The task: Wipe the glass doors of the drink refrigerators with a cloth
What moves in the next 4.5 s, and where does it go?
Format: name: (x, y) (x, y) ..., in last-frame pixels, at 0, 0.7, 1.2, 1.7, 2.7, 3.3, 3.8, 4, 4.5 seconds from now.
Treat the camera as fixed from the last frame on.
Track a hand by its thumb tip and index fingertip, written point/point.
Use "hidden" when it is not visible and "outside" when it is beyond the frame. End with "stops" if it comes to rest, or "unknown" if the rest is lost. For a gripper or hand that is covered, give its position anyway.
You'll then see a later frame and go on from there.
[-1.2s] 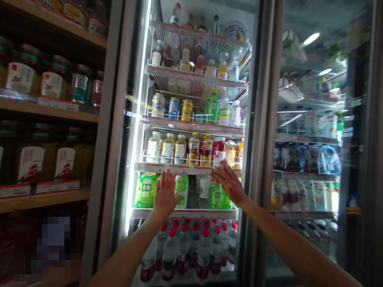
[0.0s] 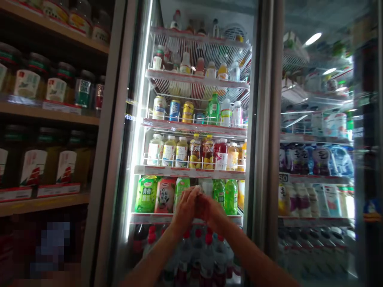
small crumpled beige cloth: (197, 195) (173, 179) (149, 172) (179, 187) (172, 187) (168, 187) (168, 196) (154, 189) (169, 188)
left hand: (192, 197)/(197, 185) (177, 181)/(186, 173) (162, 177)/(161, 163) (180, 191)/(188, 181) (173, 190)/(181, 180) (164, 193)/(171, 182) (171, 201)/(178, 188) (160, 195)/(164, 183) (173, 195)/(181, 183)
right hand: (202, 192)/(191, 192) (225, 182)/(226, 168) (226, 182)/(226, 168) (226, 182)/(226, 168) (227, 187)/(226, 171) (226, 191)/(227, 176) (226, 192)/(227, 177) stops

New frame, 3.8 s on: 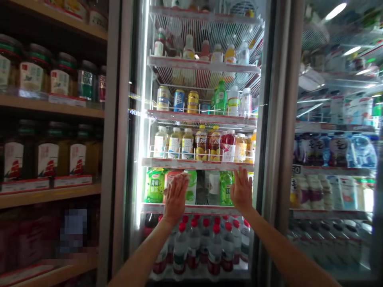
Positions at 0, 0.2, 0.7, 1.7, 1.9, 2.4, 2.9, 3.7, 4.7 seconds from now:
small crumpled beige cloth: (176, 186) (162, 179) (177, 178) (170, 177) (177, 178) (196, 177) (199, 182) (251, 187) (247, 192)
left hand: (179, 191)/(185, 178) (168, 185)/(171, 173) (181, 185)/(188, 173) (180, 182)/(182, 169) (183, 182)/(187, 168) (194, 183)/(198, 170) (185, 194)/(175, 178) stops
right hand: (234, 183)/(236, 168) (235, 183)/(235, 168) (235, 186)/(235, 170) (238, 189)/(235, 174) (237, 189)/(236, 174) (213, 193)/(206, 179) (198, 186)/(195, 178) (242, 188)/(241, 179) (241, 195)/(240, 185)

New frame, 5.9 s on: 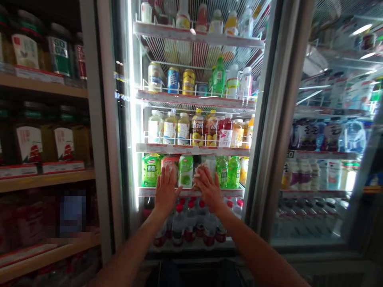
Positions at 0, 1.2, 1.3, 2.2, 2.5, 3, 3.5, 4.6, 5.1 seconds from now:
small crumpled beige cloth: (202, 177) (191, 173) (183, 173) (134, 193) (165, 164) (209, 173) (229, 177) (247, 154) (249, 159)
left hand: (181, 184)/(174, 168) (144, 186)/(138, 171) (141, 187)/(137, 172) (113, 195)/(113, 180) (130, 188)/(132, 172) (177, 180)/(175, 165) (180, 181)/(175, 164) (189, 170)/(185, 154) (188, 171)/(185, 155)
right hand: (202, 184)/(197, 176) (186, 181)/(180, 173) (181, 183)/(176, 175) (130, 198)/(123, 193) (163, 175)/(153, 171) (206, 177)/(201, 170) (224, 179)/(221, 172) (242, 155)/(239, 146) (243, 162)/(243, 152)

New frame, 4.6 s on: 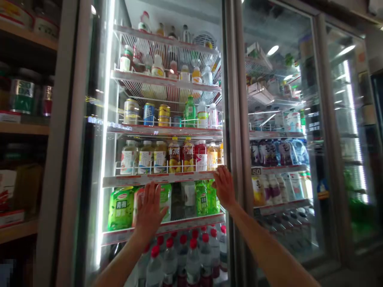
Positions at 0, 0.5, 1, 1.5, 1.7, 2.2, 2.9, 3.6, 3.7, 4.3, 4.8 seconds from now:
small crumpled beige cloth: (220, 179) (222, 183) (205, 189) (218, 174) (206, 177) (218, 172) (201, 176) (199, 179) (199, 181) (164, 175) (106, 173)
left hand: (164, 203)/(159, 186) (163, 205)/(159, 186) (163, 206)/(160, 188) (163, 205)/(160, 188) (163, 206)/(160, 188) (164, 206)/(160, 188) (163, 205)/(160, 188) (197, 194)/(201, 180) (200, 190)/(202, 177) (168, 181)/(169, 170) (119, 175)/(110, 164)
right hand: (215, 180)/(212, 172) (218, 186)/(216, 176) (207, 187)/(201, 178) (213, 177)/(211, 166) (208, 178)/(204, 168) (208, 174)/(206, 164) (203, 178)/(200, 167) (200, 179)/(203, 167) (205, 179)/(205, 167) (205, 185)/(204, 173) (203, 187)/(204, 172)

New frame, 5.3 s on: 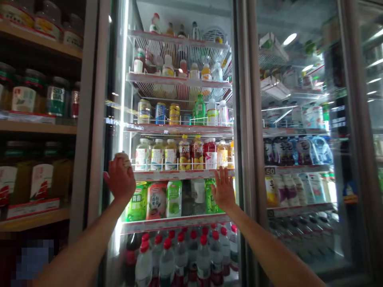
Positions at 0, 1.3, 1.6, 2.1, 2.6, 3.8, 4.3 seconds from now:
small crumpled beige cloth: (123, 165) (161, 169) (146, 168) (163, 167) (183, 178) (161, 175) (169, 173)
left hand: (137, 166)/(129, 156) (165, 175)/(167, 163) (154, 174)/(154, 162) (164, 173)/(167, 162) (182, 182)/(191, 173) (166, 180)/(169, 169) (171, 180)/(175, 169)

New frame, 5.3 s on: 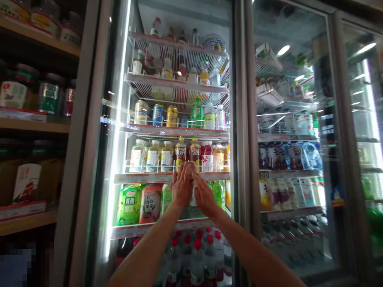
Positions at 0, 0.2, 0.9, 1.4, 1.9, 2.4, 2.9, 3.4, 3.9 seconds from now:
small crumpled beige cloth: (187, 172) (183, 179) (203, 173) (200, 182) (202, 195) (199, 198) (198, 202) (200, 200) (195, 199)
left hand: (190, 181)/(189, 167) (180, 191)/(173, 172) (174, 193)/(166, 175) (174, 192)/(166, 176) (174, 193)/(167, 177) (174, 204)/(168, 186) (172, 209)/(168, 190) (168, 215)/(164, 197) unknown
right hand: (197, 189)/(193, 173) (181, 186)/(180, 172) (200, 177)/(199, 166) (203, 183)/(198, 172) (204, 196)/(200, 186) (202, 204)/(196, 193) (200, 209)/(195, 197) (203, 205)/(198, 193) (194, 204)/(190, 193)

